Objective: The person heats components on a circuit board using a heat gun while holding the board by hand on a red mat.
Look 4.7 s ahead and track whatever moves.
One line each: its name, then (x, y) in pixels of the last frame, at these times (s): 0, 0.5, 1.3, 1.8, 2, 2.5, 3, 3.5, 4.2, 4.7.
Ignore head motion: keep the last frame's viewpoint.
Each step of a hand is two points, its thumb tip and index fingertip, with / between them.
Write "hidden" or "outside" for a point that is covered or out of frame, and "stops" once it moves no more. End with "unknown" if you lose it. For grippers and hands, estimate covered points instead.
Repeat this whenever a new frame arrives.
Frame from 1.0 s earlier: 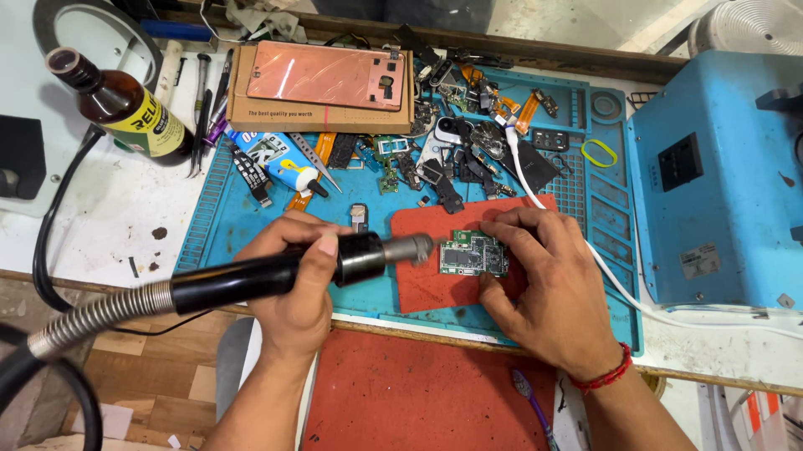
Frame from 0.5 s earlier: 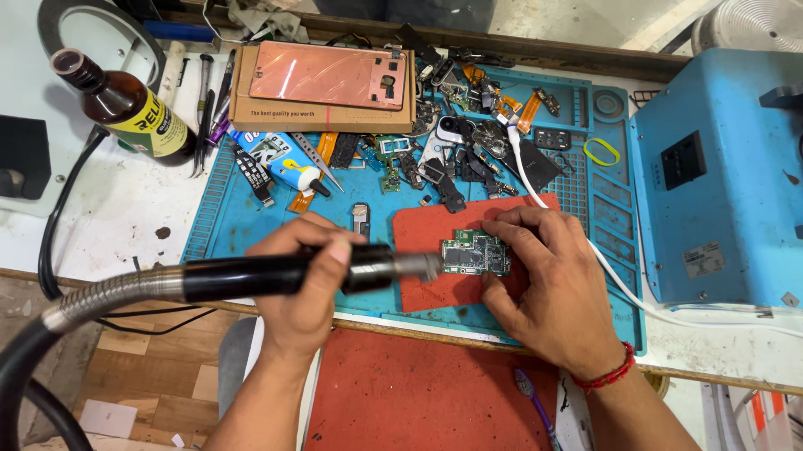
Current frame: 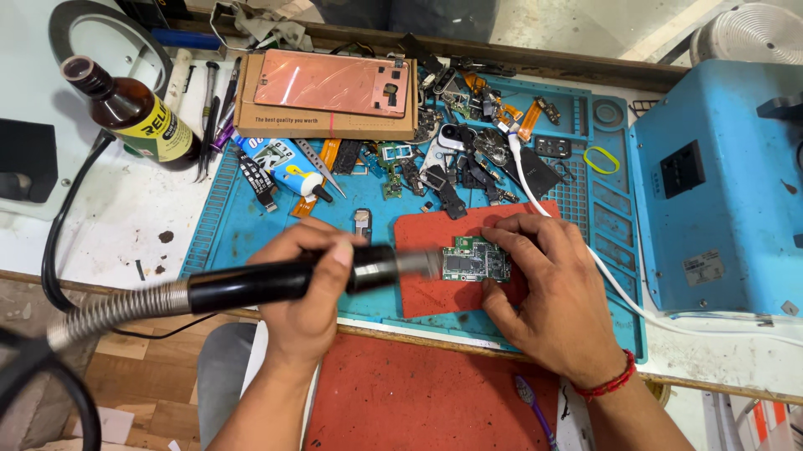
small green circuit board: (477, 261) (473, 262) (458, 271) (454, 275) (453, 274) (450, 272) (444, 271) (448, 264) (450, 265) (465, 262)
left hand: (340, 248)/(343, 250) (342, 246)/(346, 252) (350, 250)/(352, 252) (358, 254)/(360, 253) (363, 259)/(365, 253) (358, 247)/(356, 245) (346, 247)/(345, 255) (344, 253)/(342, 260) (345, 242)/(341, 240) (302, 302)/(287, 276)
right hand: (494, 288)/(490, 231) (491, 290)/(486, 233) (483, 297)/(482, 238) (480, 302)/(476, 241) (478, 302)/(477, 241) (477, 298)/(474, 238) (472, 296)/(468, 237) (480, 291)/(476, 235) (480, 290)/(471, 235) (494, 287)/(489, 235)

